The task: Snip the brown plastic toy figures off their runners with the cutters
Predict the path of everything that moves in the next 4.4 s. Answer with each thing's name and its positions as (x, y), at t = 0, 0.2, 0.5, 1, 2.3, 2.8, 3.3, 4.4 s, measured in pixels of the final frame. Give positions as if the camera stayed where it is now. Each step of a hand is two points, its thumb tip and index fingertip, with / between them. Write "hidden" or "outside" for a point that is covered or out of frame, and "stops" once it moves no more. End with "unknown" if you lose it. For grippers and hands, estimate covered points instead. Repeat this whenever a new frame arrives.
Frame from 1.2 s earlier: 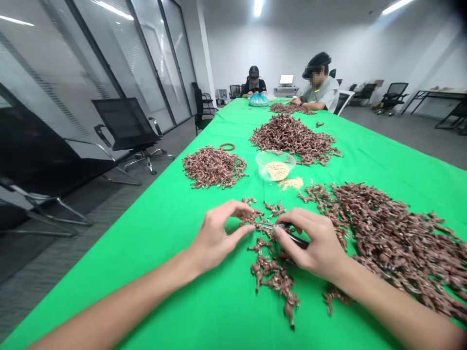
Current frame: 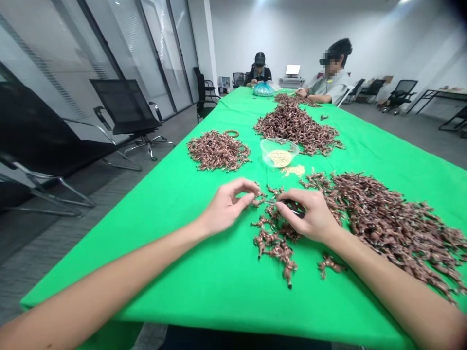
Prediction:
black-handled metal cutters: (289, 205) (288, 201) (288, 204) (280, 208) stops
left hand: (258, 197)/(262, 193) (259, 202)/(264, 194) (260, 207)/(263, 194) (262, 213)/(264, 193) (265, 224)/(265, 198) (265, 225)/(264, 200) (266, 224)/(264, 200) (265, 219)/(261, 200)
right hand: (278, 207)/(277, 206) (281, 201)/(280, 203) (278, 205)/(276, 205) (274, 210)/(274, 203) (275, 213)/(278, 206) (273, 215)/(278, 210) (271, 213)/(278, 222) (275, 213)/(279, 207)

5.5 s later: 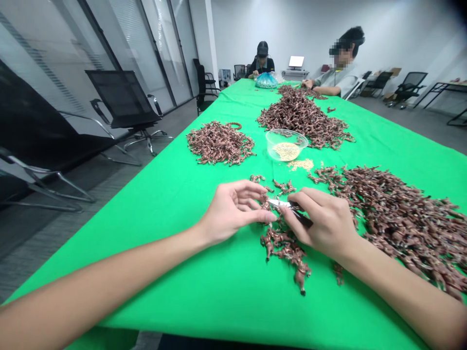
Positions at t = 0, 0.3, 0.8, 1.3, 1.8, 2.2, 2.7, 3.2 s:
right hand: (283, 210)/(290, 207) (279, 208)/(284, 209) (277, 208)/(281, 216) stops

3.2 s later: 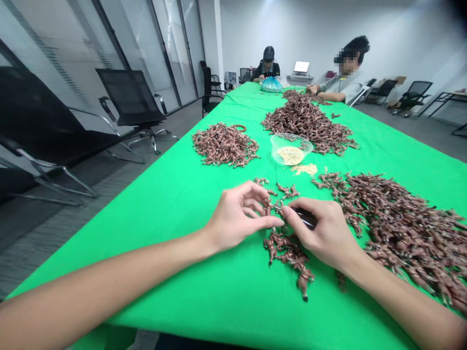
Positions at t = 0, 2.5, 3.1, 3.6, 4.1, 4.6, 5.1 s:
black-handled metal cutters: (295, 214) (316, 202) (320, 201) (317, 202) (309, 202) (300, 211) (300, 212)
brown plastic toy figure: (268, 209) (251, 208) (251, 208) (251, 208) (252, 205) (245, 203) (243, 207)
right hand: (283, 211)/(286, 219) (300, 200)/(297, 202) (303, 196)/(299, 202) (300, 198)/(295, 203) (295, 200)/(292, 204) (288, 210)/(285, 213) (288, 211)/(285, 213)

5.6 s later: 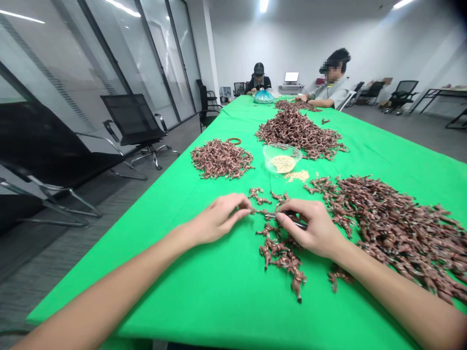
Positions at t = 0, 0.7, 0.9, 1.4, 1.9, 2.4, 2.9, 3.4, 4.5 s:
black-handled metal cutters: (290, 219) (290, 219) (288, 220) (286, 224) (284, 224) (282, 226) (285, 222) (287, 218) (283, 224)
brown plastic toy figure: (252, 211) (257, 215) (258, 217) (256, 219) (257, 222) (257, 223) (259, 219) (262, 216) (263, 220)
left hand: (251, 213)/(252, 215) (259, 218)/(259, 217) (259, 218)/(263, 216) (256, 211)/(259, 221) (260, 214)/(261, 220) (261, 215)/(260, 222) (260, 215)/(264, 218) (261, 217)/(263, 210) (261, 224)/(264, 217)
right hand: (279, 218)/(277, 220) (279, 219)/(277, 222) (279, 221)/(277, 224) (276, 225)/(276, 227) (274, 225)/(274, 228) (273, 228)/(274, 231) (276, 224)/(277, 227) (279, 219)/(279, 219) (278, 227)/(277, 221)

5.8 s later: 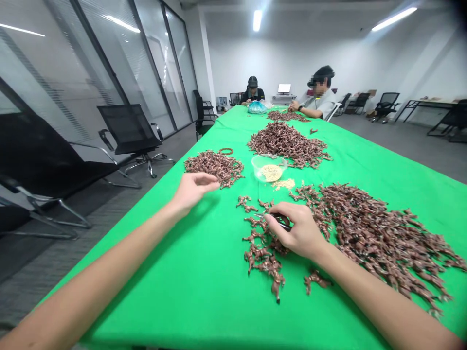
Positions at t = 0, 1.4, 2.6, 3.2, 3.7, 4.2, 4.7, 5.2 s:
black-handled metal cutters: (280, 221) (282, 215) (268, 231) (267, 236) stops
brown plastic toy figure: (243, 202) (230, 206) (241, 237) (239, 243) stops
left hand: (223, 184)/(219, 181) (235, 209)/(234, 209) (248, 232)/(254, 239) (248, 234)/(251, 252) stops
right hand: (268, 219)/(267, 219) (270, 214)/(270, 215) (263, 234)/(261, 228) (263, 239)/(259, 232) (263, 240)/(259, 233) stops

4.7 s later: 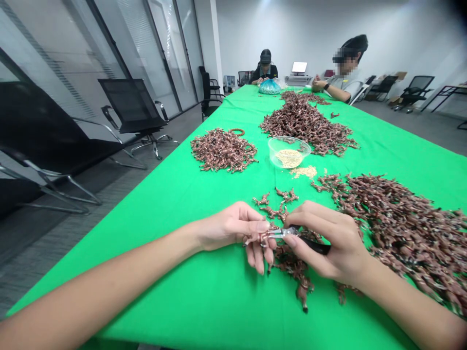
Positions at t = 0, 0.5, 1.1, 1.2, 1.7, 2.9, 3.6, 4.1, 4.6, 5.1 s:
black-handled metal cutters: (294, 234) (294, 232) (299, 222) (300, 221) (298, 221) (300, 217) (301, 214) (298, 220) stops
brown plastic toy figure: (260, 238) (260, 236) (270, 217) (271, 217) (270, 220) (263, 209) (267, 206) (270, 215) (268, 218) (269, 220)
left hand: (274, 229)/(275, 252) (274, 227)/(277, 250) (281, 235)/(281, 227) (283, 235)/(280, 225) (286, 241)/(277, 228) (276, 220)/(271, 207) (277, 217)/(280, 213) (278, 221)/(285, 223) (276, 217)/(276, 234) (276, 219)/(281, 229)
right hand: (289, 239)/(284, 231) (287, 237)/(287, 231) (290, 221)/(291, 221) (290, 221)/(291, 222) (288, 220)/(286, 226) (291, 217)/(290, 222) (293, 216)/(293, 217) (294, 224)/(292, 215) stops

